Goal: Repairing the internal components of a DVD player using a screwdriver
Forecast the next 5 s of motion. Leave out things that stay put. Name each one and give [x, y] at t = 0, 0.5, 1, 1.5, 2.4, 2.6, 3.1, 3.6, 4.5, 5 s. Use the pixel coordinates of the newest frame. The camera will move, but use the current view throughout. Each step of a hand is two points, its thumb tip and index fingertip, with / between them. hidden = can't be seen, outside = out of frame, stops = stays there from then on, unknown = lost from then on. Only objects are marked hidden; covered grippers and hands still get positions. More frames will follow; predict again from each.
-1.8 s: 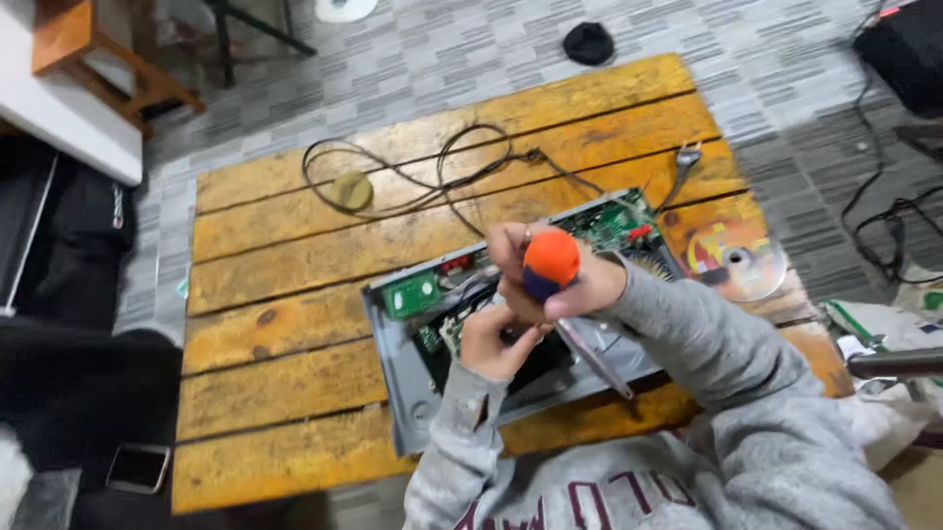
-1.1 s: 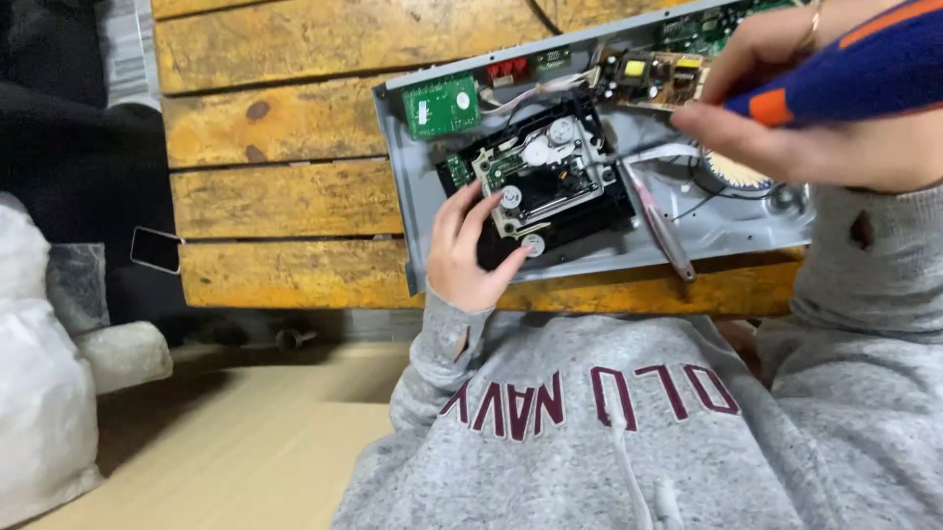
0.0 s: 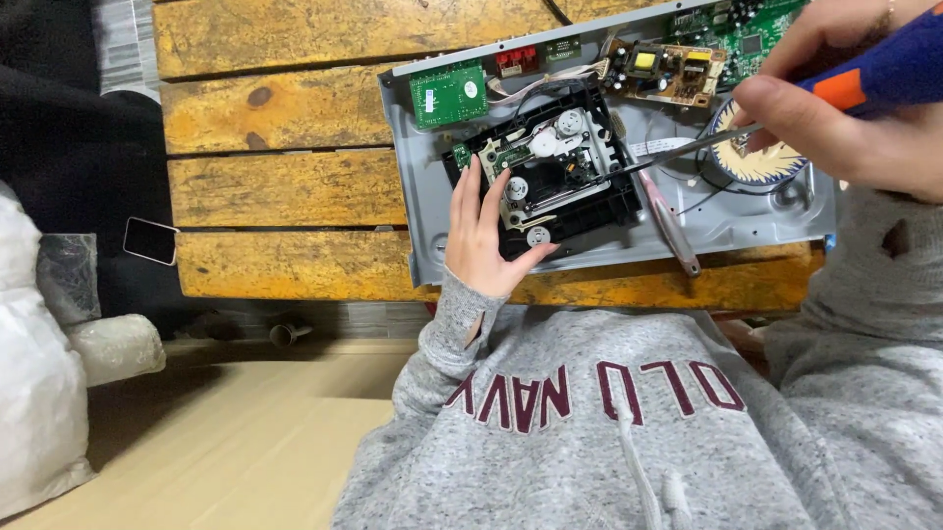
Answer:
orange and blue screwdriver: [852, 85] [837, 93] [836, 82] [844, 73] [819, 71] [820, 70] [832, 56] [810, 30] [851, 54] [770, 60]
left hand: [555, 241]/[505, 171] [556, 242]/[508, 173] [556, 242]/[511, 175] [557, 242]/[515, 177] [558, 243]/[517, 178] [558, 243]/[517, 178] [558, 244]/[518, 178] [558, 242]/[516, 178] [557, 245]/[517, 176] [649, 158]/[654, 140]
right hand: [733, 91]/[743, 111] [721, 95]/[736, 112] [717, 90]/[737, 107] [718, 85]/[736, 102] [698, 84]/[722, 102] [701, 82]/[724, 100] [714, 70]/[735, 96] [708, 20]/[734, 52] [681, 79]/outside [678, 104]/outside

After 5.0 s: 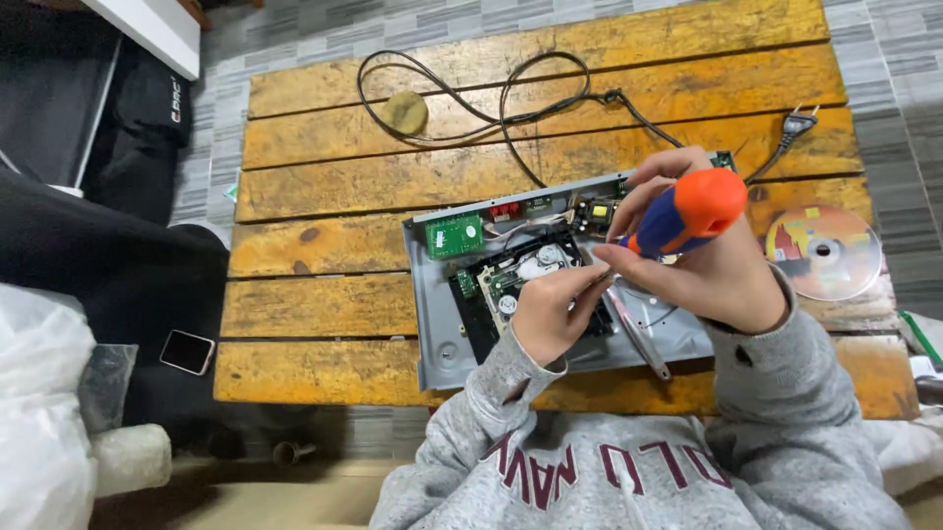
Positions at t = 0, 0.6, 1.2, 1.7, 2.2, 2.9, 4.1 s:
orange and blue screwdriver: [666, 224] [633, 213] [614, 213] [649, 217] [647, 225] [658, 231] [617, 260]
left hand: [606, 285]/[608, 272] [593, 275]/[599, 260] [600, 272]/[587, 270] [600, 330]/[588, 268] [604, 279]/[596, 277] [606, 281]/[598, 276] [580, 291]/[586, 280]
right hand: [600, 254]/[636, 186] [637, 241]/[643, 174] [614, 253]/[638, 149] [612, 248]/[610, 193] [616, 263]/[646, 166] [607, 255]/[617, 211] [611, 288]/[623, 261]

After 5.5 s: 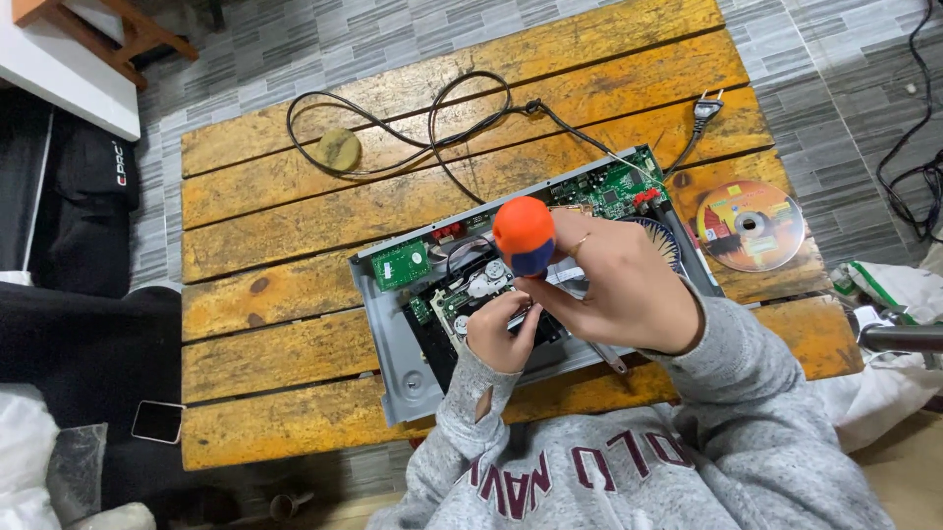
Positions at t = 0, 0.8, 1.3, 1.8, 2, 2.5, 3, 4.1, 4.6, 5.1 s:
orange and blue screwdriver: [526, 244] [548, 231] [579, 225] [577, 229] [571, 238] [579, 239] [572, 241] [568, 241] [502, 237] [458, 212]
right hand: [525, 272]/[528, 256] [522, 271]/[543, 244] [536, 263]/[571, 253] [533, 269]/[563, 253] [533, 272]/[552, 251] [538, 276]/[551, 249] [536, 276]/[549, 244] [543, 273]/[553, 258] [537, 262]/[519, 126] [481, 259]/[392, 92]

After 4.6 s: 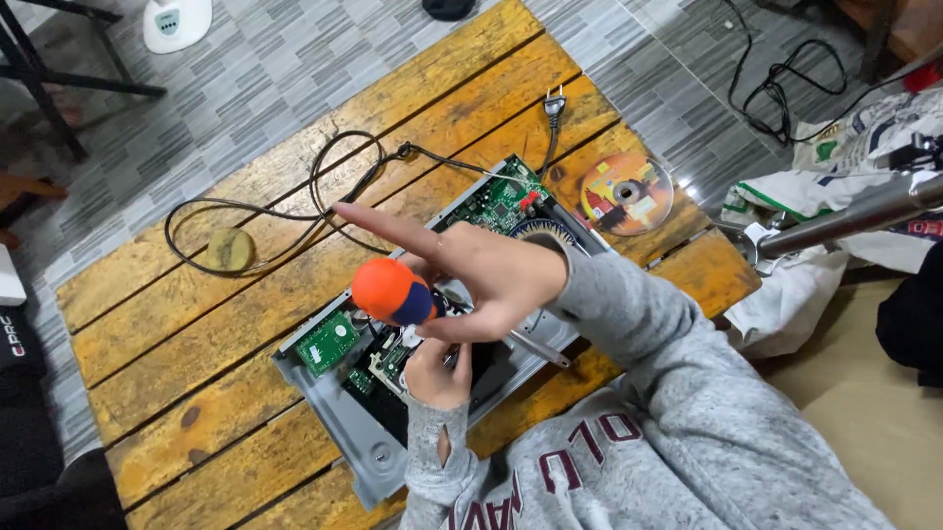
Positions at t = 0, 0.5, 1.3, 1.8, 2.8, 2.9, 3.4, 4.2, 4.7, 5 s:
orange and blue screwdriver: [401, 296] [344, 291] [437, 312] [481, 314] [509, 253] [506, 252] [423, 303] [399, 299] [396, 326] [411, 299]
left hand: [461, 340]/[462, 341] [470, 333]/[473, 332] [465, 343]/[460, 353] [459, 341]/[458, 329] [499, 374]/[440, 332] [498, 374]/[440, 332] [500, 376]/[443, 332] [443, 333]/[435, 345] [440, 337]/[444, 351] [445, 319]/[446, 331]
right hand: [419, 324]/[347, 211] [365, 341]/[203, 224] [394, 390]/[374, 365] [512, 374]/[454, 346] [538, 262]/[509, 239] [535, 258]/[501, 240] [431, 326]/[449, 308] [384, 342]/[369, 242] [405, 367]/[335, 293] [398, 360]/[364, 268]

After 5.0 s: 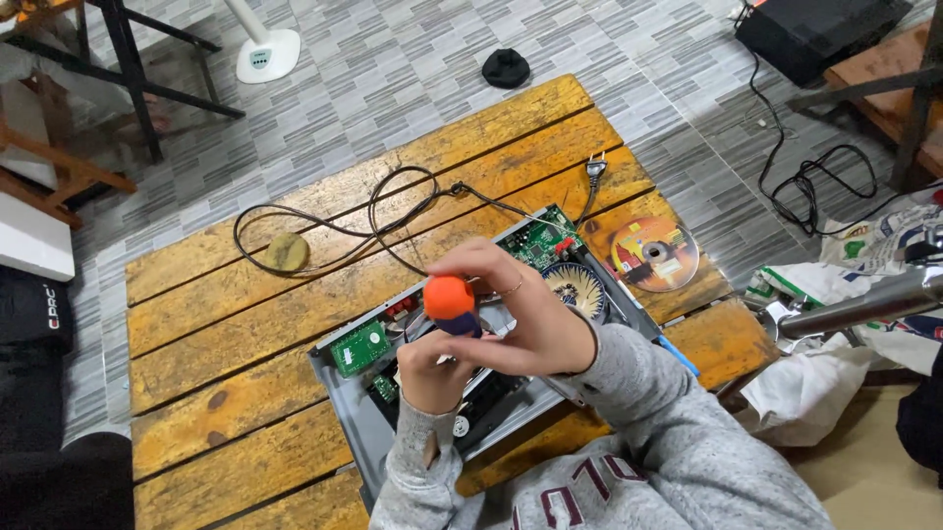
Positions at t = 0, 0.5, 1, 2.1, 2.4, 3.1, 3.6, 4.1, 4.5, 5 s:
orange and blue screwdriver: [452, 306] [464, 293] [461, 294] [454, 316] [455, 288] [464, 262] [463, 300] [437, 291] [443, 289] [452, 303]
left hand: [474, 336]/[472, 346] [483, 338]/[469, 346] [483, 343]/[457, 353] [486, 354]/[490, 315] [479, 321]/[482, 310] [487, 308]/[474, 293] [506, 326]/[498, 271] [484, 310]/[449, 271] [471, 324]/[447, 267] [477, 333]/[465, 297]
right hand: [442, 345]/[431, 263] [478, 319]/[457, 226] [457, 327]/[447, 236] [465, 341]/[435, 285] [461, 323]/[441, 260] [455, 294]/[452, 240] [468, 357]/[459, 289] [440, 319]/[420, 248] [458, 318]/[432, 250] [482, 313]/[436, 269]

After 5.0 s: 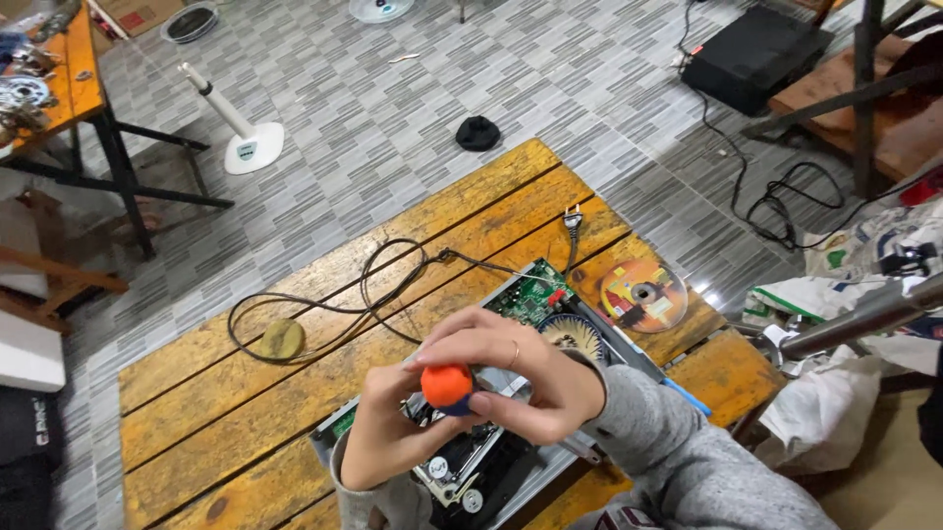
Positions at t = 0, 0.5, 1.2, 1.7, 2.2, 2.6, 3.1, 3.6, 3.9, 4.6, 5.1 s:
orange and blue screwdriver: [448, 389] [445, 377] [441, 357] [458, 349] [462, 404] [429, 371] [433, 360] [427, 341] [432, 343] [461, 350] [463, 374]
left hand: [478, 413]/[462, 376] [474, 403]/[452, 356] [468, 387]/[446, 333] [480, 387]/[462, 339] [482, 403]/[479, 364] [464, 407]/[460, 394] [462, 404]/[453, 353] [455, 374]/[446, 343] [454, 382]/[449, 371] [477, 386]/[458, 386] [476, 400]/[488, 383]
right hand: [478, 400]/[427, 362] [469, 389]/[426, 364] [430, 390]/[423, 310] [452, 391]/[430, 337] [485, 406]/[430, 373] [435, 384]/[414, 335] [431, 406]/[427, 324] [426, 382]/[409, 299] [447, 364]/[423, 296] [459, 384]/[420, 309] [457, 419]/[402, 343]

